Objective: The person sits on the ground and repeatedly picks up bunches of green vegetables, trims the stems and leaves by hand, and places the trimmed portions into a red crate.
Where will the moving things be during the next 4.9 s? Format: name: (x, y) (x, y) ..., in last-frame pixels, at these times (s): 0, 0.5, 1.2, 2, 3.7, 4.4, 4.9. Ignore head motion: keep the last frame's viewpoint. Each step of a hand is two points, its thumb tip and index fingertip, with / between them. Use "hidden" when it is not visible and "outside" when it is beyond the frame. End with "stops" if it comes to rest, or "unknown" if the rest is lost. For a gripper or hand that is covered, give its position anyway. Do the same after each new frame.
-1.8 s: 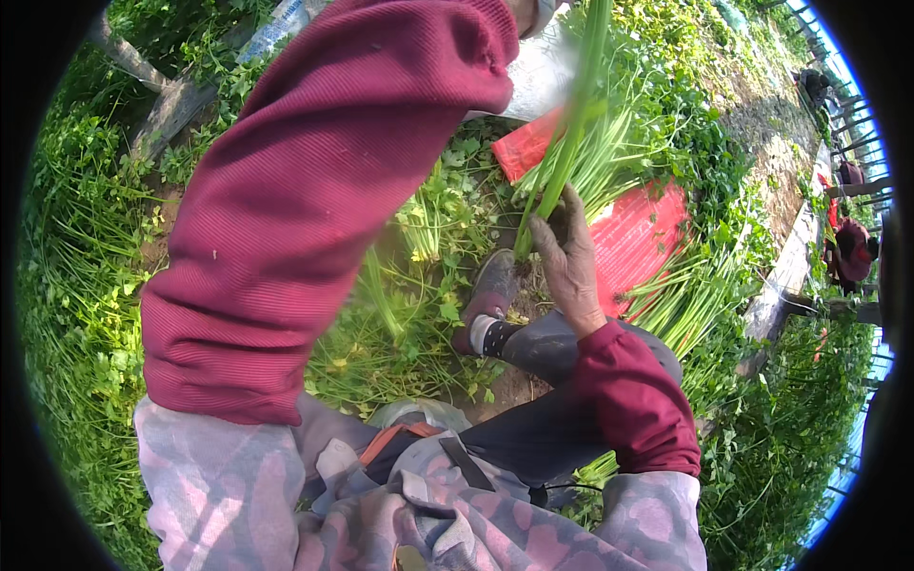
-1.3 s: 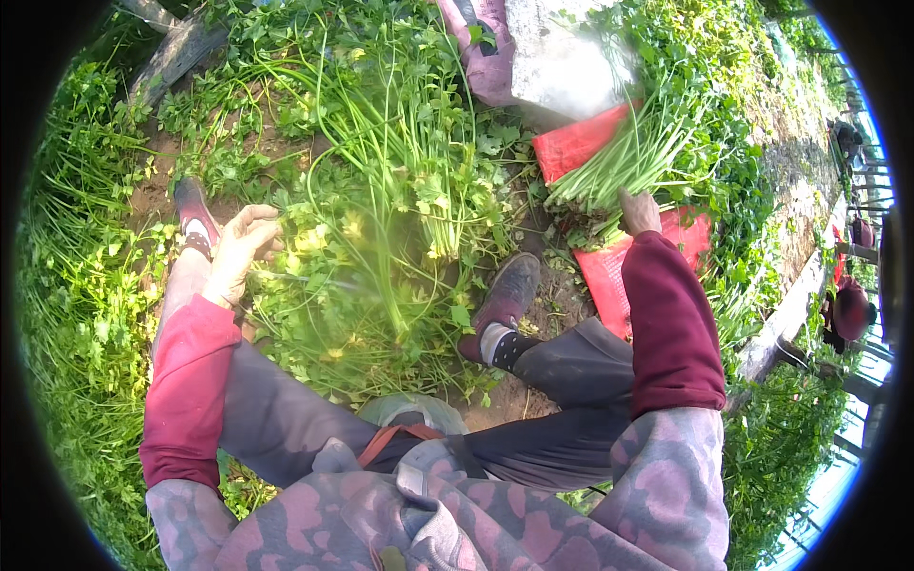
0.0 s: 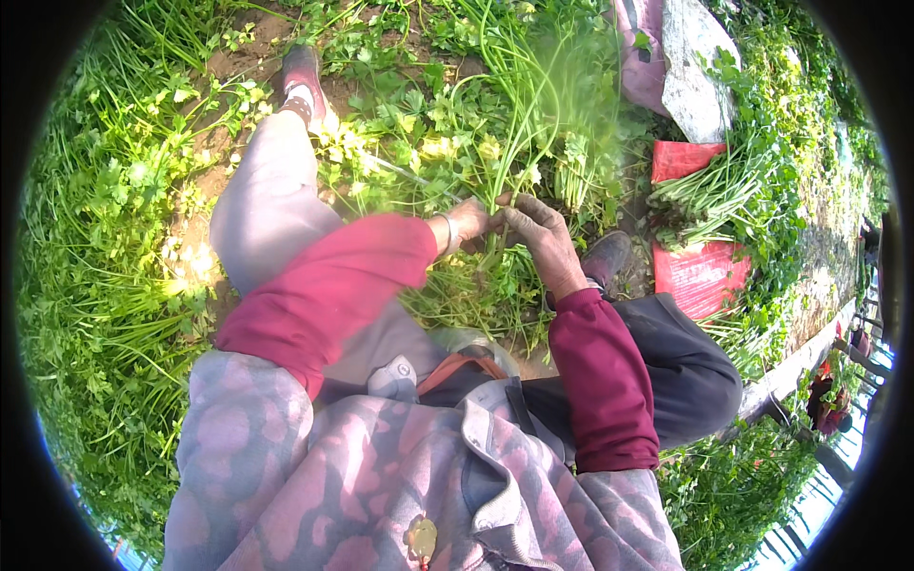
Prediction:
bunch of green celery: (506, 160) (507, 168) (492, 169) (500, 175) (206, 73) (378, 81) (370, 65)
left hand: (508, 218)/(501, 228) (518, 221)/(508, 222) (510, 217)/(498, 216) (489, 185)/(500, 186) (161, 165)/(201, 119) (394, 96)/(390, 118) (401, 118)/(393, 140)
right hand: (517, 207)/(506, 199) (502, 274)/(513, 276) (508, 263)/(515, 268) (491, 249)/(478, 243) (479, 285)/(486, 274) (580, 207)/(595, 205) (527, 144)/(535, 143)

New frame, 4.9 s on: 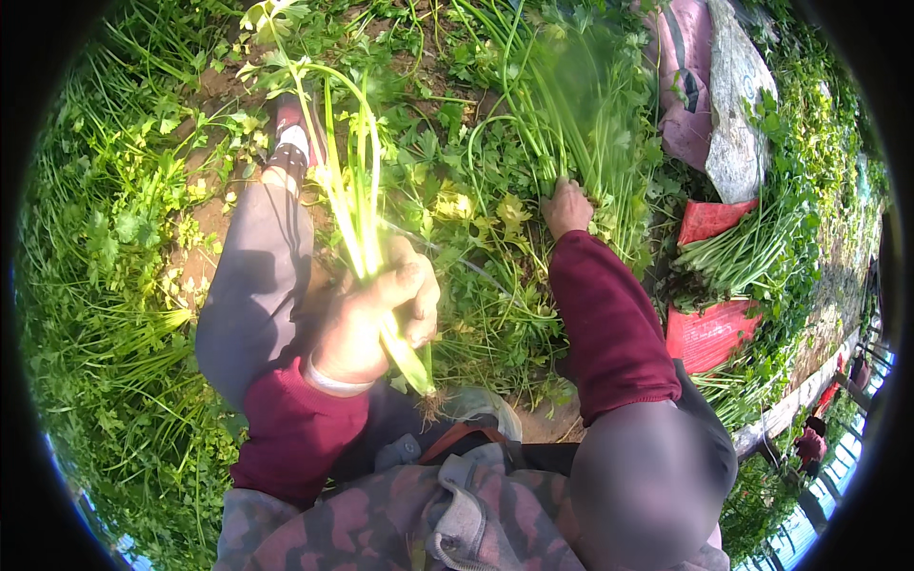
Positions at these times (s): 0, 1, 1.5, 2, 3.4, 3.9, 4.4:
bunch of green celery: (360, 236) (399, 245) (445, 281) (455, 283) (452, 274) (311, 324) (429, 270)
left hand: (410, 259)/(400, 279) (433, 234)/(441, 243) (466, 272)/(466, 275) (473, 280)/(480, 295) (480, 283)/(493, 277) (309, 323)/(310, 297) (474, 284)/(475, 267)
right hand: (551, 197)/(559, 195) (514, 310)/(530, 286) (475, 387)/(491, 358) (515, 341)/(493, 334) (475, 369)/(477, 358) (557, 274)/(578, 256) (584, 266)/(590, 249)

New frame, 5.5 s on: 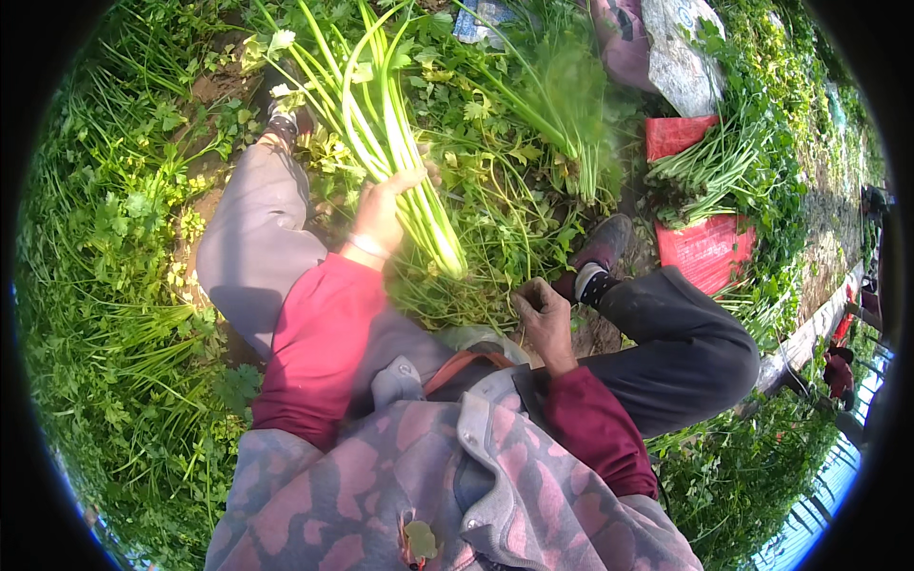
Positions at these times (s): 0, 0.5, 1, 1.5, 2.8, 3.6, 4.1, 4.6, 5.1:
bunch of green celery: (400, 171) (431, 202) (427, 203) (425, 204) (447, 215) (454, 229) (460, 222) (471, 222) (451, 192)
left hand: (420, 170)/(425, 146) (448, 199)/(452, 182) (442, 206)/(444, 196) (443, 212)/(455, 206) (444, 201)/(454, 204) (466, 263)/(484, 260) (463, 258)/(493, 259) (492, 226)/(494, 222) (459, 191)/(472, 190)
right hand: (513, 295)/(519, 294) (485, 274)/(486, 265) (492, 272)/(498, 269) (531, 250)/(537, 247) (515, 276)/(512, 268) (498, 302)/(502, 293) (493, 296)/(509, 279) (478, 322)/(482, 290) (458, 286)/(468, 259)

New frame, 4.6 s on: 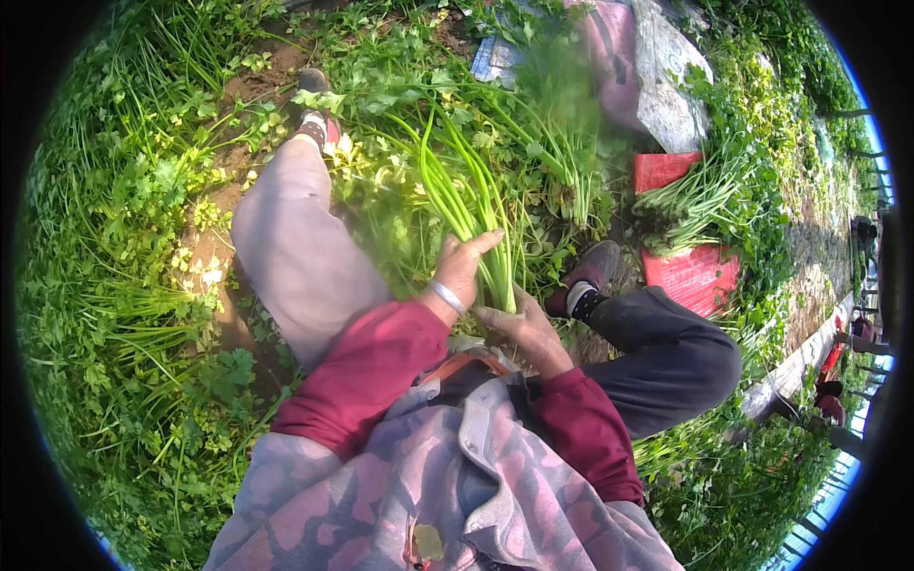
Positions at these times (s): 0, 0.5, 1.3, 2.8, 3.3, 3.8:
bunch of green celery: (478, 221) (462, 200) (452, 149) (729, 153) (714, 127) (682, 152)
left hand: (497, 225)/(498, 224) (469, 198)/(479, 201) (483, 171)/(477, 155) (499, 64)/(529, 71) (466, 259)/(462, 236) (475, 60)/(512, 35)
right hand: (480, 309)/(483, 288) (461, 284)/(471, 263) (460, 208)/(478, 163) (780, 242)/(752, 176) (767, 204)/(734, 149) (737, 251)/(711, 180)

